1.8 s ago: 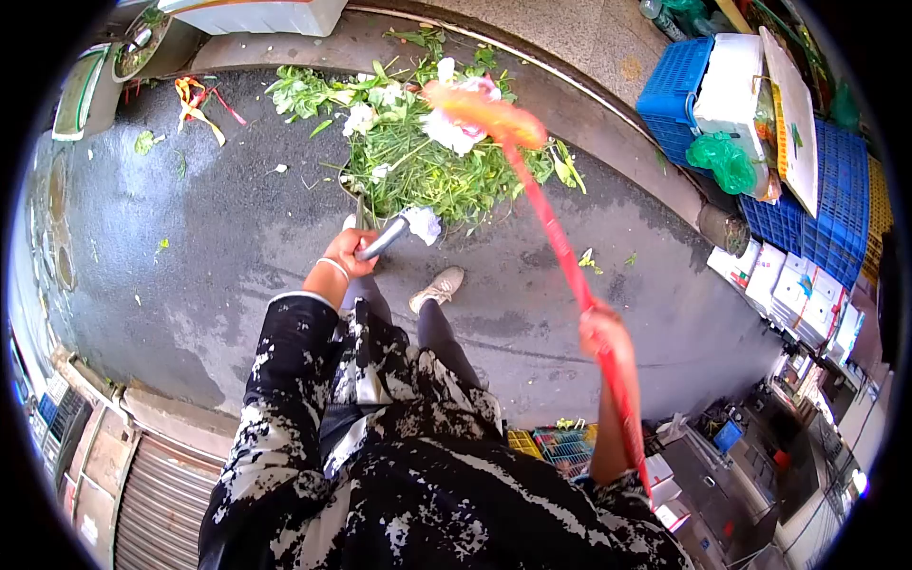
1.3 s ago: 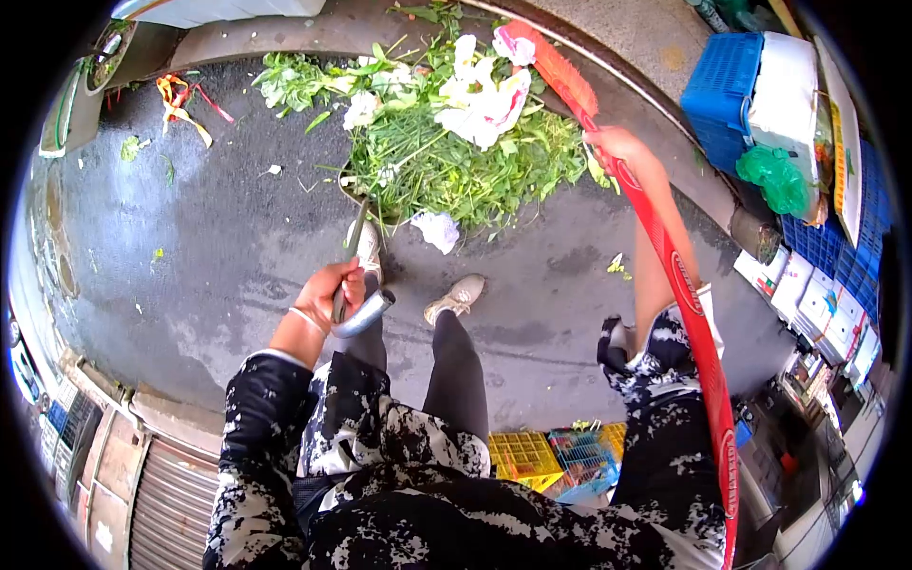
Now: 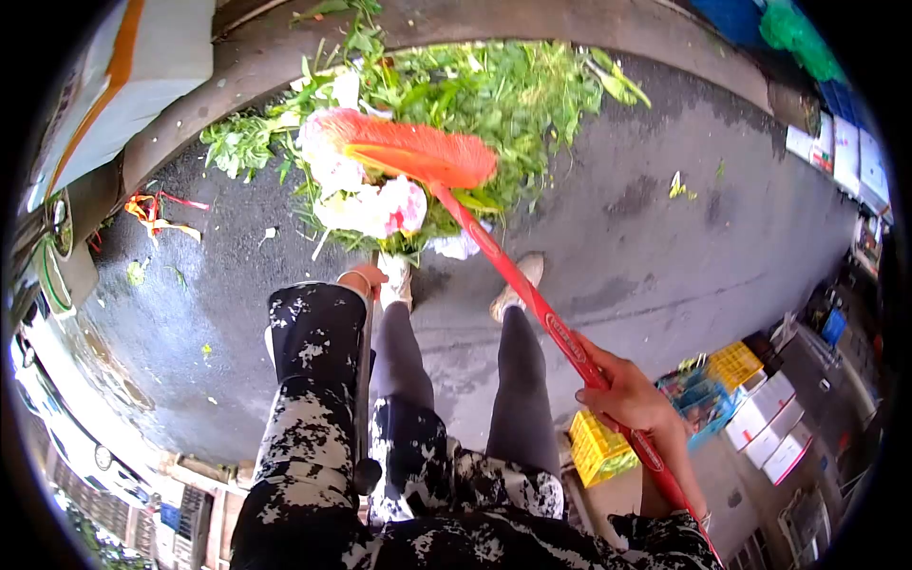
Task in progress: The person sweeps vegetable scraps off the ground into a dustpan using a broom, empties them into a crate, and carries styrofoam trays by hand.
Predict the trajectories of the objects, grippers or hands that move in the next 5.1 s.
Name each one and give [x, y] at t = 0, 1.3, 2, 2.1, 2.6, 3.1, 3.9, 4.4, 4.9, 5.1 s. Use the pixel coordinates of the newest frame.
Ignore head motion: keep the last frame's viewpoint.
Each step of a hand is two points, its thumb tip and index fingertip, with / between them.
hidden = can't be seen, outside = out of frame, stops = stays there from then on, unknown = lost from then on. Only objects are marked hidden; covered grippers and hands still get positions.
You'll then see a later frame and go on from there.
red broom with orange bristles: [513, 278] outside outside outside outside outside outside outside [580, 559] outside
long-handled metal dustpan: [373, 242] [351, 431] outside outside [686, 569] [663, 544] outside [379, 508] [257, 509] [292, 518]
heap of green stalks and vegetable scraps: [406, 150] [487, 379] outside outside [680, 551] [648, 517] [648, 517] [648, 517] hidden hidden
pink and white plastic wrappers: [363, 185] [269, 199] outside outside [705, 520] [617, 498] [617, 498] [617, 498] hidden hidden
left hand: [381, 272]/[379, 283] [334, 461]/[313, 481] outside outside [677, 563]/[678, 566] [639, 540]/[640, 536] outside [342, 534]/[323, 524] [272, 535]/[274, 536] [299, 543]/[308, 540]
right hand: [587, 397]/[578, 337] outside outside outside outside outside outside outside [606, 568]/[599, 564] outside

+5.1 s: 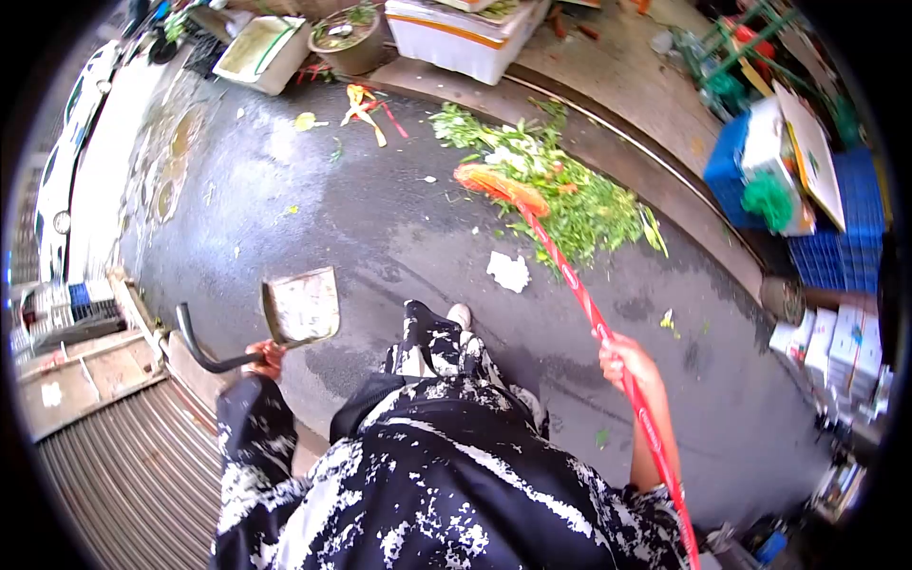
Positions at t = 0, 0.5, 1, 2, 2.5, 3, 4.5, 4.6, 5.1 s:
red broom with orange bristles: [581, 296] [429, 104] [436, 73] [568, 102] [615, 193] [695, 256] [532, 120] [546, 134] [590, 307]
long-handled metal dustpan: [299, 311] [341, 300] [354, 224] [374, 118] [446, 123] [528, 131] [503, 122] [505, 128] [525, 133]
pile of leafy vegetable scraps: [563, 192] [563, 192] [563, 192] [563, 192] [563, 192] [563, 192] [563, 167] stops
tangled orange tape strips: [361, 110] [361, 110] [380, 117] [505, 158] [505, 158] [505, 158] hidden hidden hidden
red plastic string: [390, 117] [390, 117] [397, 125] [454, 119] stops
left hand: [269, 338]/[280, 345] [304, 371]/[327, 365] [310, 275]/[337, 269] [352, 145]/[346, 145] [395, 135]/[388, 135] [467, 119]/[463, 117] [476, 126]/[469, 121] [471, 124]/[465, 120] [483, 110]/[480, 108]
right hand: [606, 342]/[598, 337] [412, 109]/[421, 110] [436, 78]/[445, 79] [576, 110]/[572, 113] [621, 220]/[619, 224] [697, 262]/[693, 261] [523, 125]/[522, 132] [537, 144]/[536, 150] [591, 314]/[586, 309]

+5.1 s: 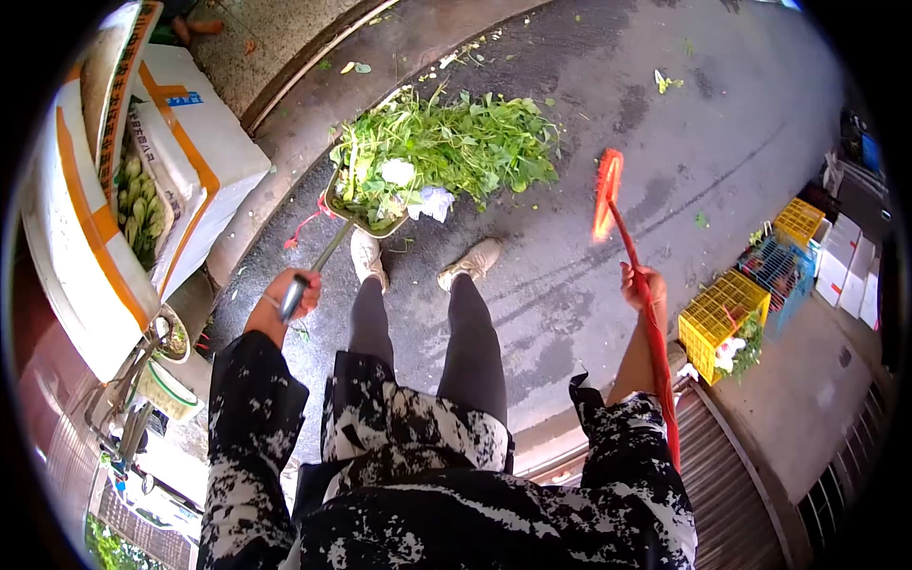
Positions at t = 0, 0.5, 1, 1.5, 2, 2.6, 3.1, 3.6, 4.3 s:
red broom with orange bristles: [631, 256] [569, 214] [470, 221] [407, 295] [401, 319] [413, 284] [463, 345] [628, 468] [755, 441]
long-handled metal dustpan: [365, 205] [369, 203] [329, 225] [325, 241] [329, 248] [354, 222] [350, 236] [434, 229] [755, 271]
pile of leafy vegetable scraps: [449, 145] [441, 147] [351, 171] [348, 178] [353, 177] [392, 164] [396, 168] [514, 184] [773, 284]
crumpled white paper: [432, 204] [432, 204] [426, 209] [435, 207] [428, 223] [437, 215] [443, 228] [538, 253] [727, 310]
red plastic string: [304, 225] [304, 225] [304, 225] [304, 225] [304, 225] [303, 236] [303, 250] hidden hidden
left hand: [314, 273]/[312, 280] [329, 263]/[335, 270] [337, 258]/[326, 267] [333, 269]/[331, 278] [332, 283]/[329, 290] [343, 275]/[335, 276] [337, 295]/[321, 305] [382, 294]/[369, 305] [736, 263]/[742, 263]
right hand: [639, 264]/[631, 263] [566, 216]/[573, 222] [442, 216]/[455, 218] [397, 316]/[403, 308] [400, 345]/[406, 334] [437, 359]/[442, 323] [497, 438]/[497, 389] [620, 508]/[625, 467] [735, 474]/[742, 450]

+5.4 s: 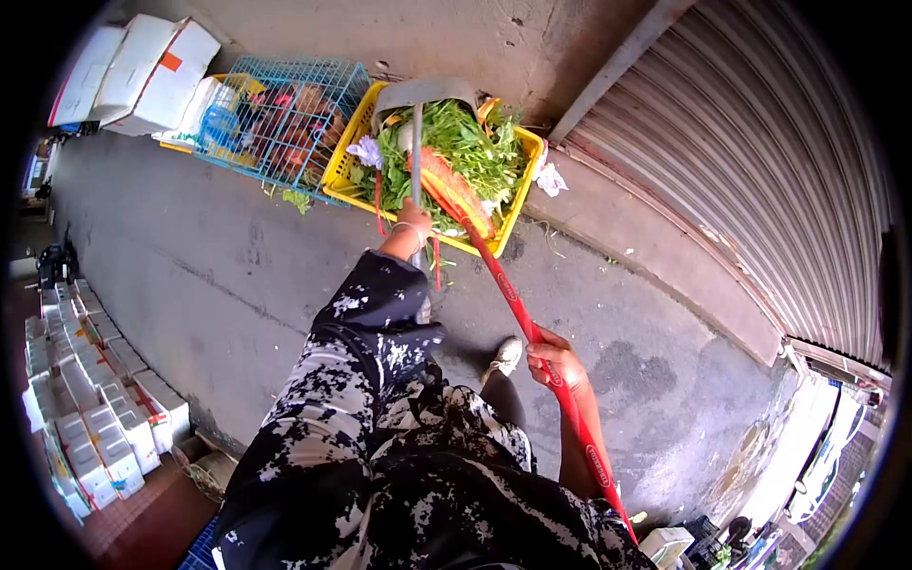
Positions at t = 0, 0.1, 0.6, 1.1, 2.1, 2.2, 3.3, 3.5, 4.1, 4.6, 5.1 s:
red broom with orange bristles: [510, 295] [491, 288] [474, 282] [520, 345] [547, 343] [497, 385] outside outside outside outside outside
long-handled metal dustpan: [420, 114] [406, 108] [377, 102] [358, 77] [336, 535] [379, 561] [594, 505] [575, 498] [563, 543] outside outside
pile of leafy vegetable scraps: [456, 157] [443, 152] [429, 158] stops
small bunch of leftover green leaves: hidden hidden hidden hidden hidden hidden [500, 561] [500, 561] [477, 565] [467, 537] [451, 518]
left hand: [424, 210]/[416, 205] [403, 205]/[396, 201] [360, 195]/[354, 196] [324, 202]/[317, 204] [385, 556]/[385, 558] outside [623, 498]/[617, 495] [616, 495]/[608, 488] [591, 543]/[583, 542] outside outside
right hand: [532, 347]/[523, 329] [506, 329]/[499, 311] [501, 347]/[495, 324] [559, 462]/[559, 415] [643, 386]/[608, 345] [618, 415]/[576, 376] outside outside outside outside outside

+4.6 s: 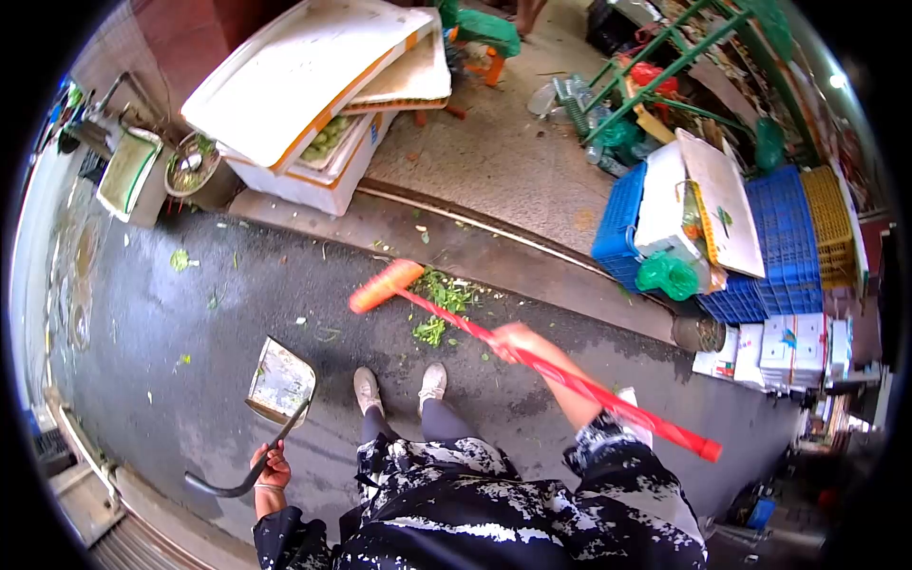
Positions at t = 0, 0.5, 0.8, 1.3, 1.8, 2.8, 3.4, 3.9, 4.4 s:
red broom with orange bristles: [484, 335] [510, 347] [503, 374] [588, 393] [505, 377] [411, 381] [381, 370] [486, 379] [408, 340]
long-handled metal dustpan: [281, 385] [305, 346] [346, 346] [405, 320] [421, 295] [393, 282] [380, 282] [381, 270] [370, 274]
small bunch of leftover green leaves: [442, 305] [460, 317] [460, 317] [460, 317] [454, 321] [379, 298] [370, 296] [360, 293] [356, 293]
left hand: [262, 443]/[278, 443] [280, 388]/[282, 395] [304, 362]/[299, 365] [348, 323]/[347, 328] [362, 275]/[364, 278] [361, 263]/[358, 267] [346, 272]/[348, 276] [332, 260]/[334, 261] [329, 270]/[330, 271]
right hand: [489, 343]/[492, 346] [523, 372]/[519, 371] [510, 389]/[509, 394] [590, 405]/[588, 407] [509, 408]/[504, 405] [407, 436]/[403, 437] [374, 424]/[371, 419] [479, 398]/[478, 398] [409, 405]/[414, 397]

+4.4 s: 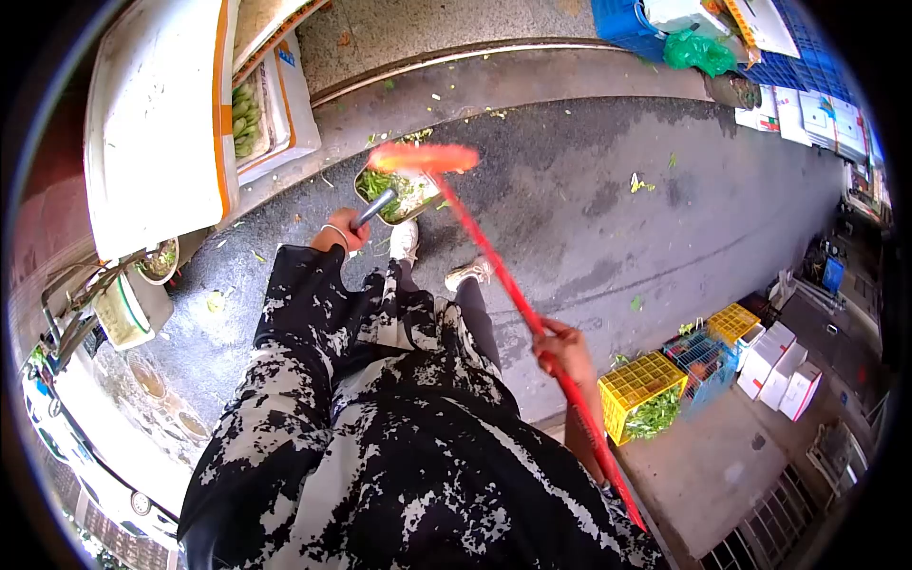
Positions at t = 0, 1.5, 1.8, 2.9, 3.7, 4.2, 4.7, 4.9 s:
red broom with orange bristles: [499, 268] [523, 330] [631, 339] [711, 295] [693, 353] [692, 396] [730, 352] [726, 377]
long-handled metal dustpan: [398, 190] [414, 195] [476, 196] [664, 187] [702, 290] [703, 316] [706, 330] [715, 343]
small bunch of leftover green leaves: [382, 187] [372, 201] [401, 184] [558, 151] [627, 224] [639, 252] [638, 269] [645, 284]
left hand: [356, 215]/[358, 217] [350, 231]/[356, 239] [400, 223]/[398, 227] [650, 170]/[652, 168] [710, 260]/[714, 260] [713, 291]/[716, 290] [715, 313]/[717, 311] [728, 321]/[732, 319]
right hand: [538, 340]/[534, 320] [538, 362]/[529, 346] [630, 363]/[628, 358] [712, 318]/[705, 308] [692, 355]/[690, 357] [691, 396]/[691, 396] [733, 361]/[733, 356] [735, 384]/[729, 383]

